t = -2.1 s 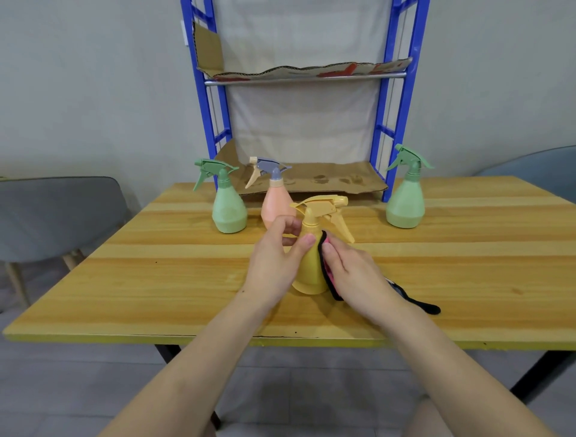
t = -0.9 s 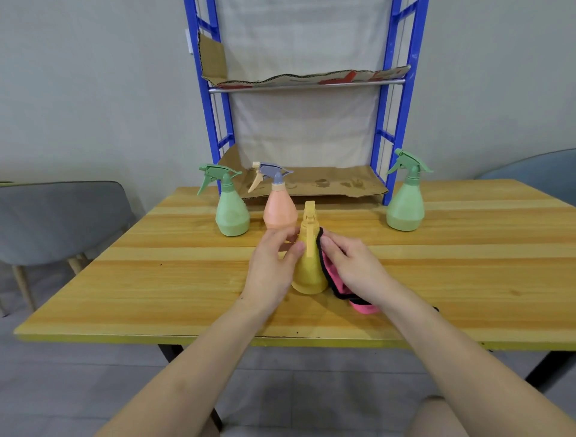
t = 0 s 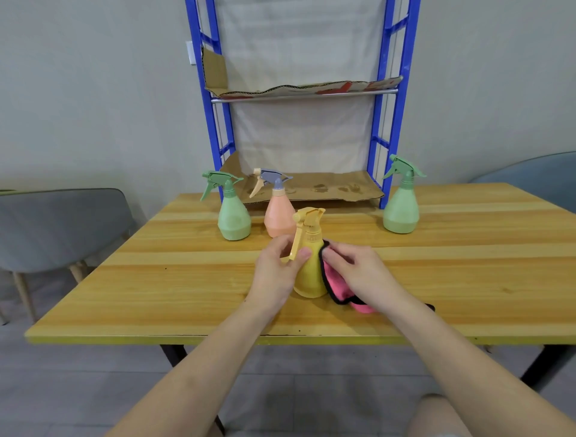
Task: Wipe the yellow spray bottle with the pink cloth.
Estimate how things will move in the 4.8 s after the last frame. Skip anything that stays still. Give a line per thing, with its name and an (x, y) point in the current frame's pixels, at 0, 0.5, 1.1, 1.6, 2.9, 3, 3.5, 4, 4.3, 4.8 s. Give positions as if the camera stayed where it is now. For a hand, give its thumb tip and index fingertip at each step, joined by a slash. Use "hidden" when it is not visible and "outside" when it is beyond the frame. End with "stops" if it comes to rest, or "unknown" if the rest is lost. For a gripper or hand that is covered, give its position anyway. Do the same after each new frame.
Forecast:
pink cloth with black trim: (337, 283) (339, 289) (332, 287) (336, 288) (326, 276) (326, 277) (328, 274) (336, 287) (328, 277) (330, 277)
right hand: (323, 250)/(313, 251) (325, 267)/(320, 242) (318, 266)/(323, 234) (320, 273)/(327, 241) (311, 261)/(320, 227) (310, 262)/(318, 231) (314, 256)/(323, 227) (322, 279)/(330, 239) (319, 261)/(323, 231) (317, 263)/(322, 224)

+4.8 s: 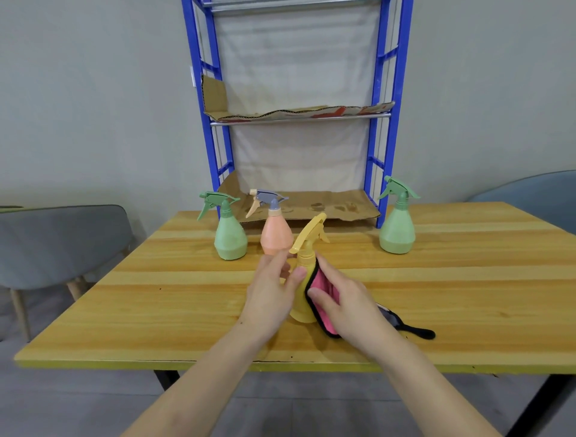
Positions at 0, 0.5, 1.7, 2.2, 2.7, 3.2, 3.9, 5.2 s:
yellow spray bottle: (305, 272) (322, 269) (322, 266) (327, 261) (326, 257) (328, 257) (339, 263) (405, 288)
pink cloth with black trim: (323, 301) (320, 295) (326, 266) (332, 295) (318, 266) (330, 257) (334, 290) (337, 305)
left hand: (301, 266)/(299, 256) (310, 260)/(300, 249) (286, 224)/(299, 228) (281, 211)/(297, 209) (291, 204)/(294, 197) (282, 215)/(279, 212) (282, 219)/(287, 218) (296, 206)/(318, 209)
right hand: (310, 287)/(315, 246) (310, 282)/(317, 247) (326, 259)/(318, 237) (336, 246)/(327, 233) (320, 274)/(321, 235) (328, 262)/(332, 227) (337, 255)/(339, 225) (349, 257)/(336, 241)

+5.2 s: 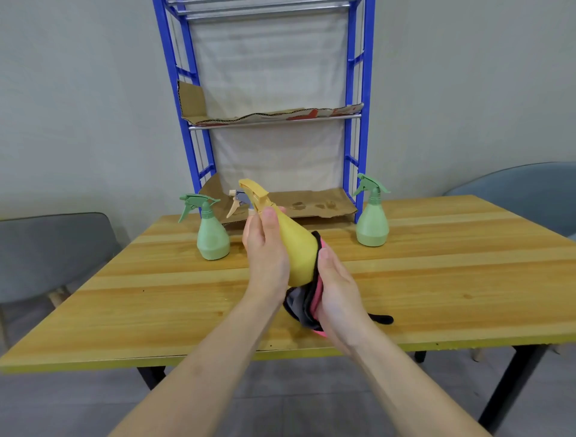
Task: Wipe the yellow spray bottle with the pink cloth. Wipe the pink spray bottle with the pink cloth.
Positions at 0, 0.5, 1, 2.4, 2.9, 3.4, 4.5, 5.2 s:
yellow spray bottle: (292, 240) (282, 235) (284, 232) (384, 233) (379, 231) stops
pink cloth with black trim: (310, 293) (298, 286) (311, 291) (405, 283) (364, 274) (312, 263) (324, 267) (308, 270)
pink spray bottle: (239, 201) (239, 201) (239, 201) (239, 201) (239, 201) (239, 201) (228, 235) (222, 232)
left hand: (266, 202)/(289, 204) (259, 210)/(276, 216) (250, 207)/(272, 206) (389, 215)/(378, 216) (319, 228)/(315, 220) (225, 192)/(226, 188) (249, 216)/(255, 218) (250, 219)/(253, 221)
right hand: (318, 247)/(309, 235) (305, 260)/(309, 231) (315, 238)/(310, 227) (425, 230)/(420, 223) (360, 220)/(354, 213) (300, 208)/(294, 201) (307, 196)/(300, 190) (279, 222)/(276, 225)

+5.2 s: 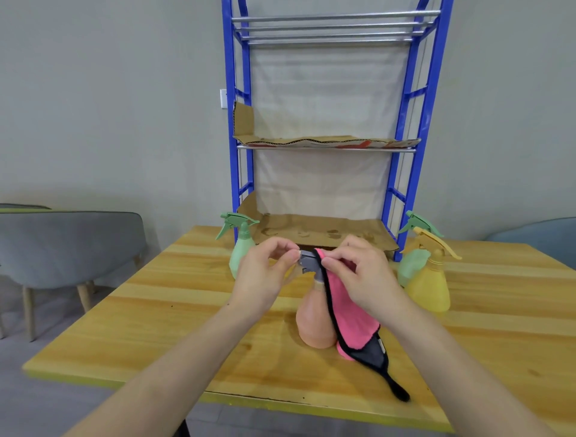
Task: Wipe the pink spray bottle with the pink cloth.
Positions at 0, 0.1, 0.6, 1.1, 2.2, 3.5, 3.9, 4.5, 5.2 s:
pink cloth with black trim: (353, 317) (357, 319) (351, 316) (359, 314) (335, 317) stops
pink spray bottle: (316, 308) (316, 308) (315, 309) (318, 307) (305, 313) stops
right hand: (325, 258)/(321, 260) (333, 264)/(332, 268) (321, 257)/(316, 262) (348, 253)/(336, 250) (313, 268)/(310, 253) (311, 266)/(313, 263) (324, 276)/(317, 258) (319, 276)/(319, 263) (316, 276)/(316, 261)

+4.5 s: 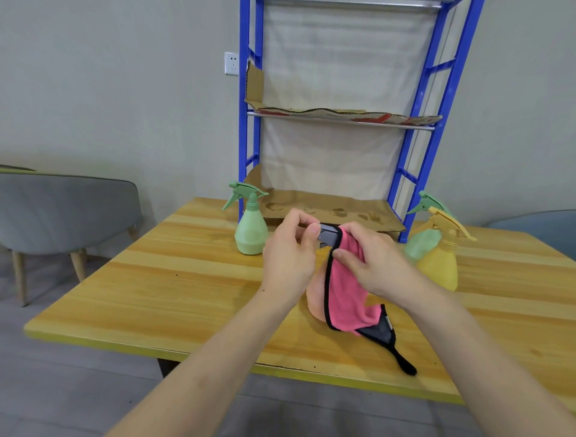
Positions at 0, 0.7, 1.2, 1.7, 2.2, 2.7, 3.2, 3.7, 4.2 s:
pink cloth with black trim: (349, 293) (351, 291) (357, 295) (370, 294) (364, 301) (363, 290) (344, 291) (347, 287) (344, 293)
pink spray bottle: (317, 285) (319, 285) (325, 282) (332, 282) (329, 282) stops
left hand: (314, 224)/(317, 229) (312, 222)/(317, 225) (314, 220)/(319, 221) (315, 218)/(312, 213) (342, 233)/(335, 223) (337, 231)/(350, 227) (331, 232)/(346, 228) (332, 233)/(348, 228) (332, 230)/(351, 226)
right hand: (334, 250)/(334, 237) (332, 249)/(332, 235) (350, 243)/(361, 263) (382, 247)/(391, 270) (363, 255)/(361, 270) (372, 235)/(371, 223) (351, 248)/(342, 239) (357, 236)/(348, 239) (350, 248)/(343, 239)

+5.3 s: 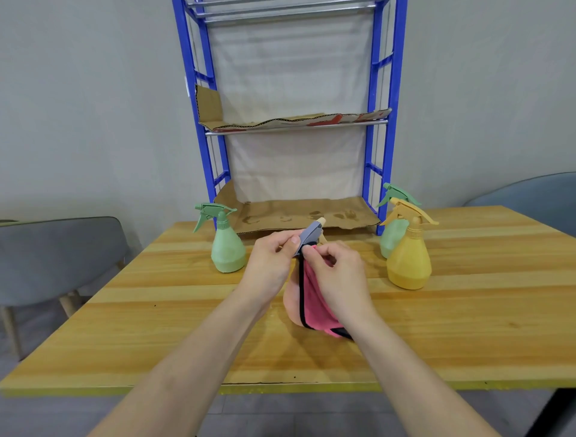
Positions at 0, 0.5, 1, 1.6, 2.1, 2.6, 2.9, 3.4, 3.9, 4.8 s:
pink cloth with black trim: (315, 297) (318, 298) (320, 300) (324, 303) (343, 298) (338, 299) (331, 299) (332, 298) (333, 297) (330, 307)
left hand: (293, 238)/(310, 231) (293, 238)/(311, 231) (295, 238)/(312, 230) (294, 236)/(312, 233) (303, 236)/(318, 233) (301, 234)/(309, 239) (301, 233)/(311, 233) (300, 234)/(310, 235) (298, 235)/(310, 244) (300, 245)/(301, 237)
right hand: (306, 247)/(307, 262) (312, 250)/(311, 263) (312, 255)/(310, 261) (321, 261)/(322, 276) (345, 247)/(339, 238) (337, 246)/(338, 267) (334, 250)/(335, 261) (336, 243)/(345, 255) (336, 241)/(343, 256) (338, 277)/(334, 275)

